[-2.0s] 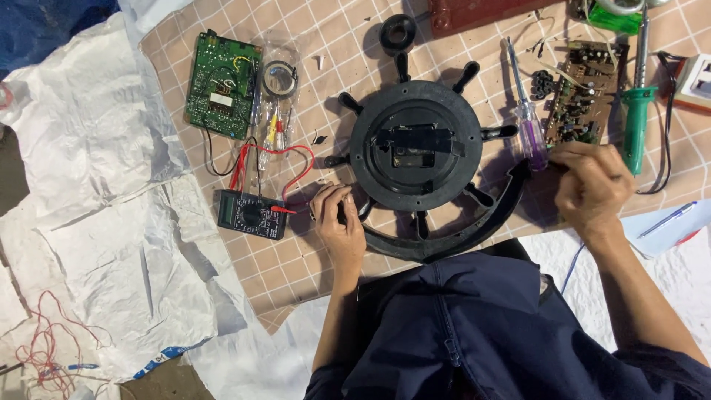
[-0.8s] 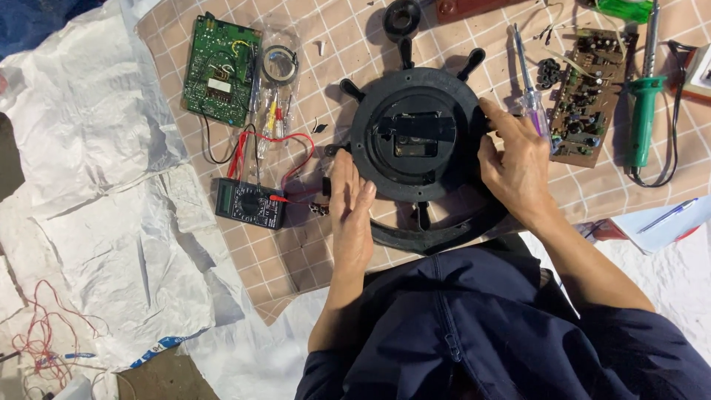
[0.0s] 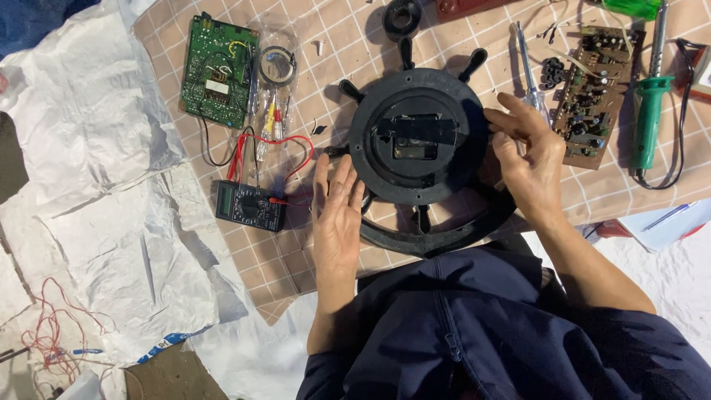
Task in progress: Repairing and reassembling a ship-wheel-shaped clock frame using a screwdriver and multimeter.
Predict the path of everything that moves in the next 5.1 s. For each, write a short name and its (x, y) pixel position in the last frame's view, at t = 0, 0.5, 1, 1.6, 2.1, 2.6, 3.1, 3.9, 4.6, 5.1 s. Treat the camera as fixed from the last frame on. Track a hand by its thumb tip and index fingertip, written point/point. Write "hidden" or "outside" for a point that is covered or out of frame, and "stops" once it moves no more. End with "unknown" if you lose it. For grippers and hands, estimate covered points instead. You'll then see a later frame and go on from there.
round black clock back cover: (419, 136) (419, 138) (318, 146) (322, 155) (331, 159) (257, 183) (263, 182) (264, 185) (259, 188) (216, 214)
small metal clock hands: hidden hidden hidden hidden (439, 161) (439, 161) (439, 161) (424, 156) (441, 151) hidden
left hand: (342, 184)/(325, 154) (335, 189)/(321, 156) (256, 223)/(238, 178) (293, 236)/(244, 184) (292, 234)/(258, 187) (234, 253)/(196, 223) (239, 252)/(203, 223) (237, 252)/(206, 225) (236, 252)/(210, 229) (210, 278)/(182, 251)
right hand: (500, 139)/(500, 93) (479, 141)/(488, 105) (399, 139)/(390, 89) (399, 144)/(393, 100) (417, 145)/(421, 95) (467, 144)/(474, 142) (474, 136)/(471, 129) (435, 151)/(441, 143) (445, 120)/(447, 133) (410, 71)/(398, 84)

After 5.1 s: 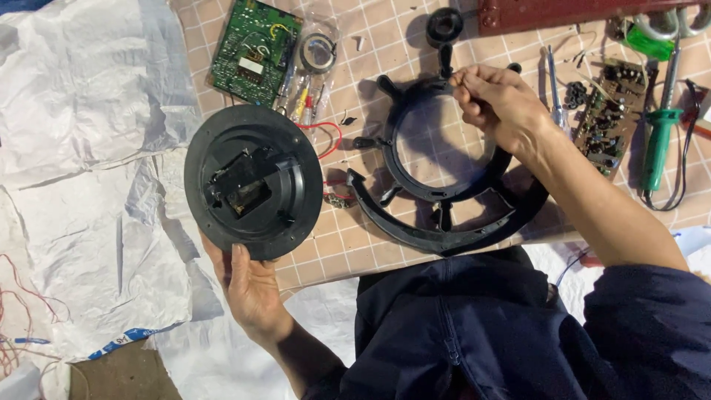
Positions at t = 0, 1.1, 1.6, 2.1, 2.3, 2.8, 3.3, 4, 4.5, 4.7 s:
round black clock back cover: (254, 182) (226, 202) (227, 203) (288, 171) (378, 148) (437, 118) (466, 128) stops
left hand: (246, 244)/(215, 215) (215, 261)/(181, 235) (217, 263)/(182, 233) (270, 233)/(231, 198) (339, 199)/(302, 163) (364, 157)/(351, 132) (403, 153)/(396, 131) (408, 157)/(393, 136) (410, 157)/(397, 133) (414, 158)/(402, 133)
right hand: (467, 72)/(455, 82) (387, 41)/(383, 32) (331, 78)/(320, 37) (468, 71)/(459, 60) (499, 129)/(485, 105) (507, 123)/(509, 88) (525, 135)/(536, 106) (519, 141)/(529, 107) stops

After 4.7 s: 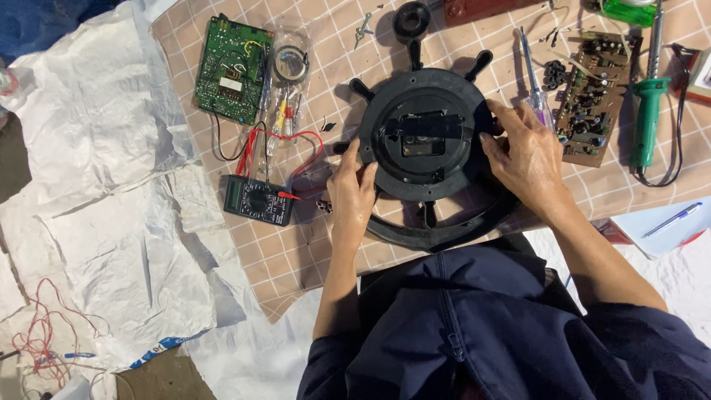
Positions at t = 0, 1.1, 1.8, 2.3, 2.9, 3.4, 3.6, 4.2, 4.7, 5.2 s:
round black clock back cover: (424, 134) (354, 194) (418, 144) (424, 137) (424, 136) (427, 136) (425, 136) (424, 136) (421, 132) (430, 128)
left hand: (376, 166)/(360, 143) (298, 219)/(286, 199) (360, 168)/(351, 145) (366, 159)/(356, 136) (366, 161)/(355, 138) (372, 164)/(359, 140) (369, 163)/(357, 138) (366, 162)/(357, 138) (358, 160)/(350, 139) (348, 213)/(335, 201)
right hand: (482, 138)/(485, 102) (430, 212)/(421, 173) (490, 160)/(493, 125) (494, 147)/(499, 114) (488, 142)/(494, 112) (497, 148)/(498, 115) (500, 163)/(501, 122) (482, 166)/(487, 126) (479, 201)/(476, 181) (483, 241)/(475, 226)

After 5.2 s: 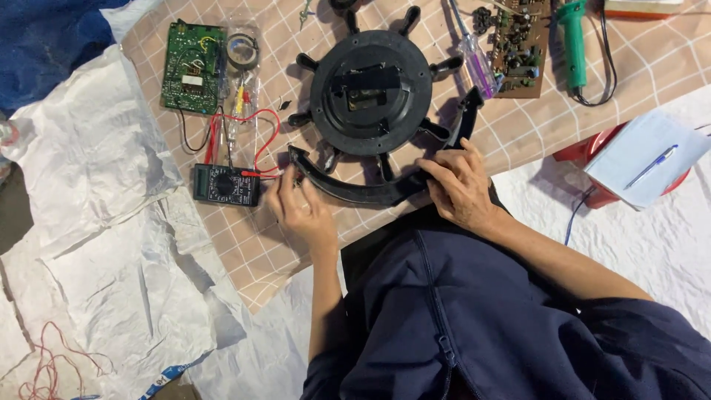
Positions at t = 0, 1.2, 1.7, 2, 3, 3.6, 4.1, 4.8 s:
brown circuit board with green underside: (520, 44) (520, 44) (520, 44) (520, 44) (520, 44) (526, 33) (532, 24) (536, 14)
left hand: (307, 176)/(293, 167) (323, 181)/(317, 167) (319, 192)/(315, 166) (321, 198)/(319, 168) (310, 195)/(297, 177) (328, 184)/(314, 170) (332, 186)/(318, 171) (414, 207)/(388, 175)
right hand: (430, 175)/(417, 159) (427, 154)/(403, 160) (426, 166)/(405, 163) (424, 165)/(404, 162) (433, 185)/(411, 179) (515, 94)/(542, 22) (533, 51)/(558, 4) (543, 52)/(567, 7)

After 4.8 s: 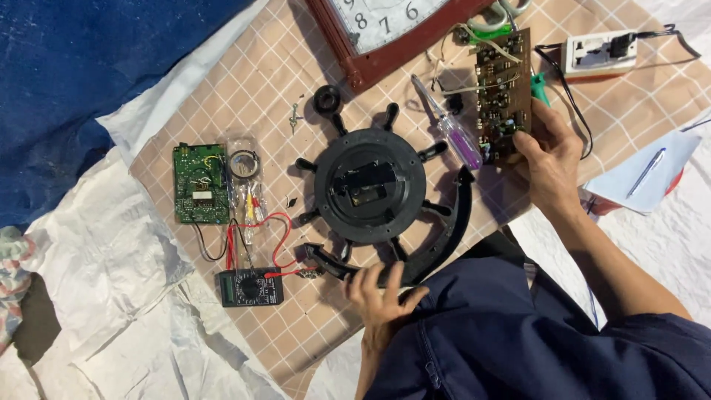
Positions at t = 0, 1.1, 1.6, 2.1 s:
brown circuit board with green underside: (503, 98) (507, 89) (429, 150) (372, 186)
left hand: (428, 288)/(398, 259) (410, 282)/(399, 271) (380, 248)/(383, 241) (383, 220)/(367, 192)
right hand: (519, 141)/(531, 100) (523, 127)/(530, 92) (458, 179)/(463, 138) (405, 232)/(387, 220)

